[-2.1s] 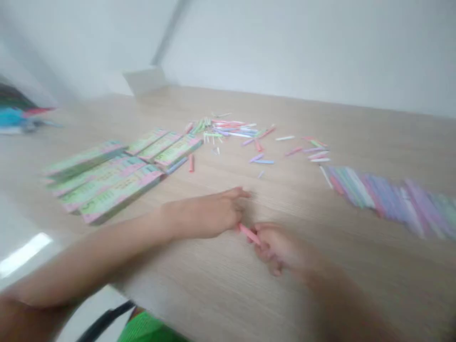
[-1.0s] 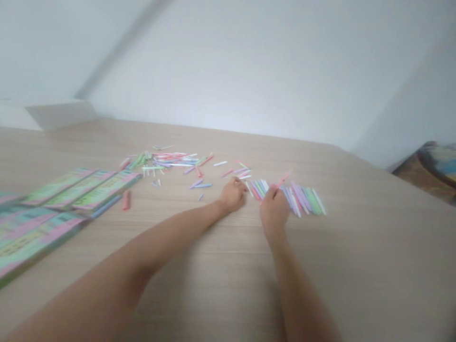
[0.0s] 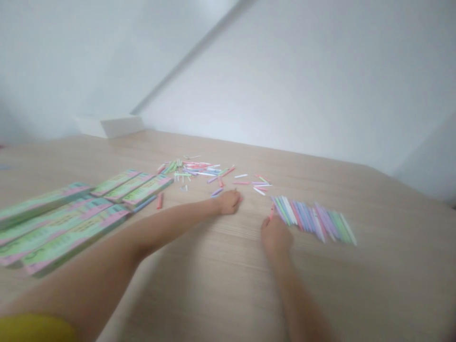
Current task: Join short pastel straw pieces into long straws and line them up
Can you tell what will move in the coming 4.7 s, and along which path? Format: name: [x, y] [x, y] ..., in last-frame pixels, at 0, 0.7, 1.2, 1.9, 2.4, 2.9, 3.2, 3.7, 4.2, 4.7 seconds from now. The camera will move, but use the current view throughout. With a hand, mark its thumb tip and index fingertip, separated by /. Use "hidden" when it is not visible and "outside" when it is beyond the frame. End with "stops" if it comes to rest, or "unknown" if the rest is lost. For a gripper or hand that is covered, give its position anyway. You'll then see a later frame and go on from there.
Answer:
long pink joined straw: [272, 213] [267, 206] [267, 203] [267, 207] stops
short coral-pink straw piece: [240, 197] [231, 200] [225, 203] stops
short lilac straw piece: hidden hidden hidden hidden [230, 222] [219, 227] [228, 224] [243, 212] [231, 221] [233, 224]
left hand: [240, 204]/[239, 203] [228, 203]/[227, 203] [221, 201]/[221, 197] [240, 182]/[241, 181] [230, 228]/[237, 203] [187, 202]/[192, 202] [203, 202]/[203, 199] [216, 210]/[216, 215] [222, 214]/[224, 219] [218, 216]/[217, 226]
right hand: [270, 219]/[273, 225] [270, 213]/[271, 216] [267, 206]/[276, 207] [257, 202]/[259, 202] [232, 206]/[229, 215] [213, 217]/[220, 234] [222, 215]/[224, 231] [237, 201]/[233, 213] [226, 210]/[223, 208] [219, 213]/[215, 214]

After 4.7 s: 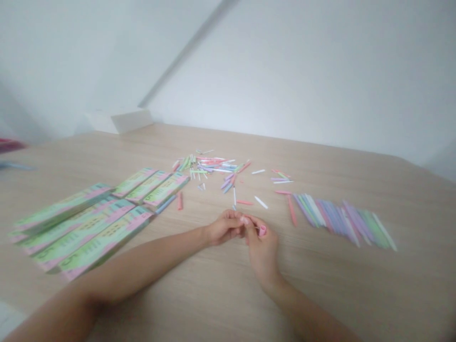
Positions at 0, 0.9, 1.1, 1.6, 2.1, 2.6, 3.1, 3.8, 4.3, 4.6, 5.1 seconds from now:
short lilac straw piece: [262, 231] [283, 215] [280, 214] [281, 218] [287, 232] hidden hidden [254, 262] [245, 265] stops
short light pink straw piece: hidden [277, 169] [274, 172] [265, 181] [245, 203] [225, 239] [227, 225] [230, 224] [234, 235] [235, 241] [235, 235]
left hand: [246, 222]/[244, 231] [276, 170]/[278, 170] [275, 174]/[275, 172] [270, 173]/[268, 172] [250, 203]/[246, 205] [230, 229]/[227, 237] [233, 220]/[229, 227] [234, 216]/[240, 222] [236, 227]/[235, 226] [237, 239]/[236, 237] [236, 228]/[235, 227]
right hand: [247, 219]/[241, 218] [285, 208]/[289, 198] [284, 206]/[288, 197] [283, 208]/[288, 200] [275, 211]/[270, 202] [239, 227]/[245, 226] [233, 225]/[236, 224] [249, 225]/[249, 227] [233, 234]/[233, 239] [231, 237]/[233, 245] [236, 224]/[234, 241]

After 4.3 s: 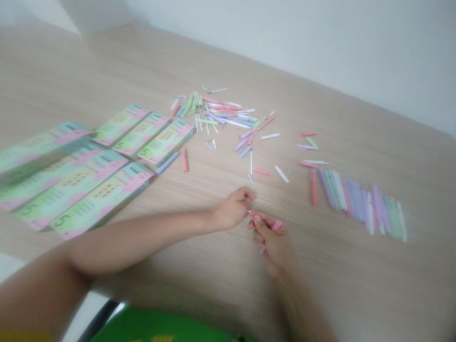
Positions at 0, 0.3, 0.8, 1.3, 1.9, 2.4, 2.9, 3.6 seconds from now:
short lilac straw piece: [263, 249] [265, 249] [262, 251] [284, 233] [258, 238] [254, 251] [262, 252] [257, 255]
short light pink straw piece: [252, 212] [251, 219] [254, 215] [249, 211] [244, 205] [251, 207] [259, 217] [254, 218]
left hand: [254, 203]/[252, 201] [251, 213]/[252, 212] [255, 206]/[253, 203] [245, 198]/[246, 191] [252, 197]/[237, 208] [257, 201]/[243, 209] [253, 216]/[260, 215] [248, 214]/[250, 207]
right hand: [253, 216]/[249, 215] [251, 219]/[248, 223] [260, 207]/[251, 220] [302, 208]/[286, 229] [276, 213]/[262, 220] [257, 209]/[253, 215] [268, 210]/[268, 226] [265, 213]/[251, 225]

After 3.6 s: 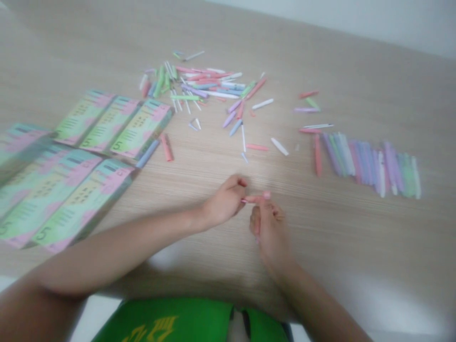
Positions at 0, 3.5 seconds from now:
left hand: [245, 196]/[247, 188] [256, 121]/[255, 116]
right hand: [263, 193]/[249, 207] [334, 204]/[296, 193]

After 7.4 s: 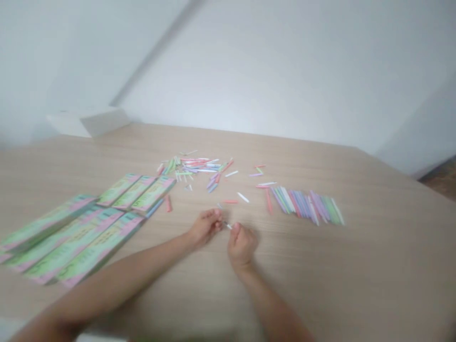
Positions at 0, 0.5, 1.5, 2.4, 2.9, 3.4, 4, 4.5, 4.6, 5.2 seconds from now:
short coral-pink straw piece: [231, 202] [231, 202] [231, 202] [231, 202] [231, 202] [231, 202] [234, 198] [230, 204] [229, 212] [231, 219]
thin white stick with dark tip: [229, 226] [222, 225] [223, 227] [235, 231] [286, 225] [330, 229] [293, 227] [250, 232] [249, 234] [243, 239]
left hand: [223, 212]/[221, 218] [214, 213]/[214, 217] [215, 216]/[217, 220] [238, 230]/[237, 231] [235, 192]/[232, 194] [218, 186]/[220, 184] [232, 202]/[233, 204] [231, 206]/[231, 210] [231, 214]/[230, 220] [232, 223]/[235, 232]
right hand: [240, 224]/[234, 232] [228, 222]/[233, 235] [231, 225]/[234, 241] [245, 225]/[237, 241] [299, 223]/[275, 228] [344, 233]/[311, 224] [305, 222]/[287, 233] [253, 227]/[246, 237] [255, 228]/[247, 237] [250, 232]/[244, 240]

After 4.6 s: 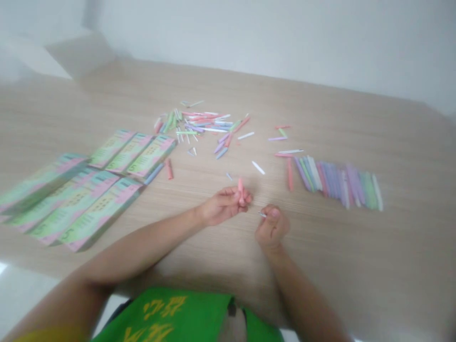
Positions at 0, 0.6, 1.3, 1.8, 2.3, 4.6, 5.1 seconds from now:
short coral-pink straw piece: [241, 190] [243, 200] [232, 196] [224, 204] [220, 209] [278, 213] [300, 218]
thin white stick with dark tip: [264, 216] [255, 220] [258, 217] [246, 218] [243, 223] hidden hidden
left hand: [244, 195]/[242, 200] [245, 209]/[247, 217] [240, 194]/[241, 203] [233, 205]/[235, 213] [230, 211]/[232, 218] [282, 229]/[280, 230] [304, 240]/[302, 227]
right hand: [272, 211]/[259, 218] [265, 215]/[256, 220] [267, 214]/[256, 220] [259, 212]/[254, 222] [256, 216]/[248, 224] unknown

